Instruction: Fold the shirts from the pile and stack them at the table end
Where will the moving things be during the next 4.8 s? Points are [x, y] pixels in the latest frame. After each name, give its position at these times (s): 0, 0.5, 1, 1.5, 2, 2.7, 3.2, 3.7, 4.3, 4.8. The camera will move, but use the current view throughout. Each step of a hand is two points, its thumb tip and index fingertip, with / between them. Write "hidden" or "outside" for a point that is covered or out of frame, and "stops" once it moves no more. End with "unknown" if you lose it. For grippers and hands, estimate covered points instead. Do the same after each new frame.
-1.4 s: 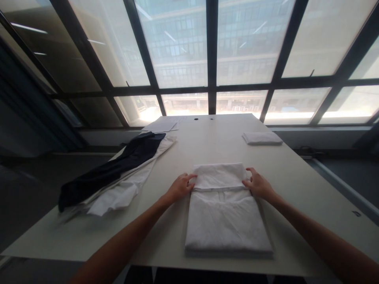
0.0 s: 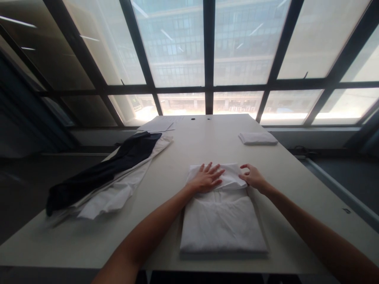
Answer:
white shirt: [220, 205] [219, 206] [221, 207] [221, 206] [220, 205] [220, 205] [219, 203] [218, 202] [217, 179] [215, 178]
left hand: [221, 183]/[225, 171] [229, 184]/[237, 180] [229, 193]/[231, 188] [209, 173]/[211, 165] [197, 178]/[196, 166] [184, 243]/[198, 208] [178, 251]/[200, 223] [184, 245]/[202, 221] [194, 181]/[198, 181] [193, 171]/[193, 176]
right hand: [239, 176]/[240, 169] [239, 178]/[240, 170] [220, 170]/[219, 164] [223, 167]/[224, 161] [232, 168]/[233, 159] [248, 206]/[236, 192] [267, 245]/[241, 228] [258, 225]/[248, 219] [244, 168]/[245, 173] [231, 164]/[232, 162]

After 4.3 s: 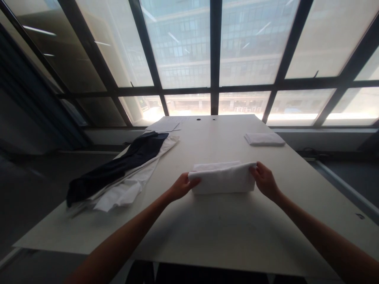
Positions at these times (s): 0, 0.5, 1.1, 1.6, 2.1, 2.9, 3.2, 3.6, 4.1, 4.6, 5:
white shirt: [223, 178] [220, 177] [220, 177] [221, 174] [218, 177] [220, 172] [221, 172] [222, 169] stops
left hand: [201, 179]/[204, 180] [200, 170]/[199, 174] [196, 173]/[199, 166] [222, 175]/[226, 163] [211, 167]/[211, 160] [210, 183]/[211, 166] [214, 163]/[220, 160] [217, 159]/[220, 154] [200, 157]/[200, 154] [220, 169]/[223, 160] [212, 170]/[211, 160]
right hand: [250, 168]/[252, 173] [237, 164]/[238, 162] [237, 164]/[238, 162] [219, 166]/[215, 159] [225, 167]/[229, 160] [235, 165]/[228, 161] [230, 160]/[228, 156] [212, 172]/[221, 161] [229, 180]/[222, 170] [220, 166]/[221, 157] [228, 167]/[235, 159]

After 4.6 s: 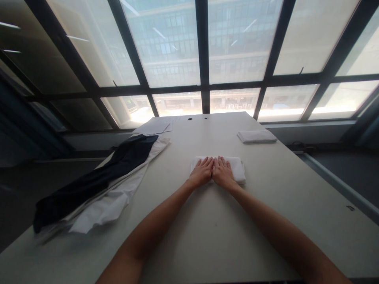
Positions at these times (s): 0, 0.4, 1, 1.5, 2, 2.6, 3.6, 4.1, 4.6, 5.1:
white shirt: [217, 170] [216, 170] [218, 170] [219, 171] [218, 168] [223, 167] [265, 125] [262, 128] [260, 131] [258, 134]
left hand: [215, 171]/[217, 161] [207, 172]/[205, 162] [189, 171]/[190, 166] [197, 175]/[192, 181] [194, 172]/[197, 170] [212, 182]/[212, 171] [201, 179]/[201, 172] [200, 180]/[201, 172] [200, 180]/[201, 172] [202, 183]/[206, 173]
right hand: [214, 168]/[215, 158] [222, 168]/[229, 159] [250, 166]/[250, 163] [240, 175]/[242, 177] [238, 170]/[236, 168] [228, 167]/[222, 166] [267, 128]/[264, 126] unknown

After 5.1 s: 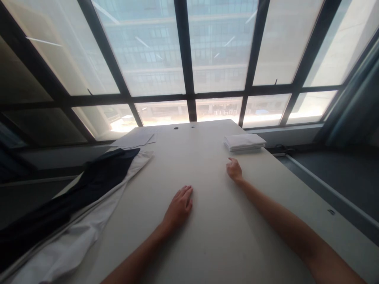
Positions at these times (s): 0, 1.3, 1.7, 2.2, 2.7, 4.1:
dark navy shirt: [77, 196] [77, 196] [77, 196] [77, 196] [90, 190] [173, 175]
left hand: [190, 200]/[194, 188] [190, 198]/[191, 186] [190, 198]/[191, 187] [184, 196]/[185, 187] [54, 226]/[48, 207] [176, 181]/[181, 178]
right hand: [229, 163]/[228, 158] [194, 194]/[191, 185] [194, 193]/[191, 185] [195, 192]/[192, 185] [196, 192]/[192, 185] [193, 183]/[194, 174]

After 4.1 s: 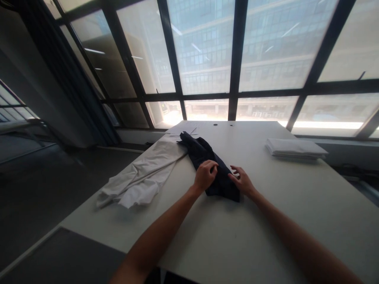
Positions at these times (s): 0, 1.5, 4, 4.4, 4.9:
dark navy shirt: [208, 164] [228, 166] [238, 174] stops
left hand: [215, 167]/[219, 166] [224, 178]/[226, 175] [217, 178]/[219, 173] [221, 180]/[223, 175] [221, 180]/[223, 175]
right hand: [229, 174]/[229, 166] [255, 171]/[254, 166] [267, 181]/[257, 172] [260, 167]/[261, 167] [243, 180]/[246, 166]

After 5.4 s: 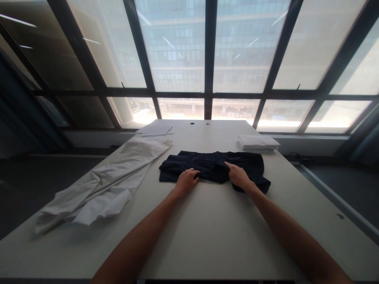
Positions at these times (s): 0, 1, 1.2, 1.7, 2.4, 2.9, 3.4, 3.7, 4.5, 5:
dark navy shirt: [216, 167] [226, 174] [225, 174] [225, 172] [224, 179] [226, 181] [224, 184] [226, 190] [223, 197] [221, 201]
left hand: [198, 177]/[201, 172] [201, 187]/[204, 180] [201, 182]/[207, 178] [203, 183]/[210, 182] [205, 181]/[201, 187] [204, 185]/[209, 175] unknown
right hand: [231, 171]/[225, 162] [245, 186]/[245, 177] [241, 184]/[241, 174] [244, 185]/[240, 176] [260, 192]/[259, 198] [260, 207]/[256, 203] [250, 201]/[247, 200] [289, 247]/[269, 242] [250, 189]/[246, 177] [249, 186]/[243, 175]

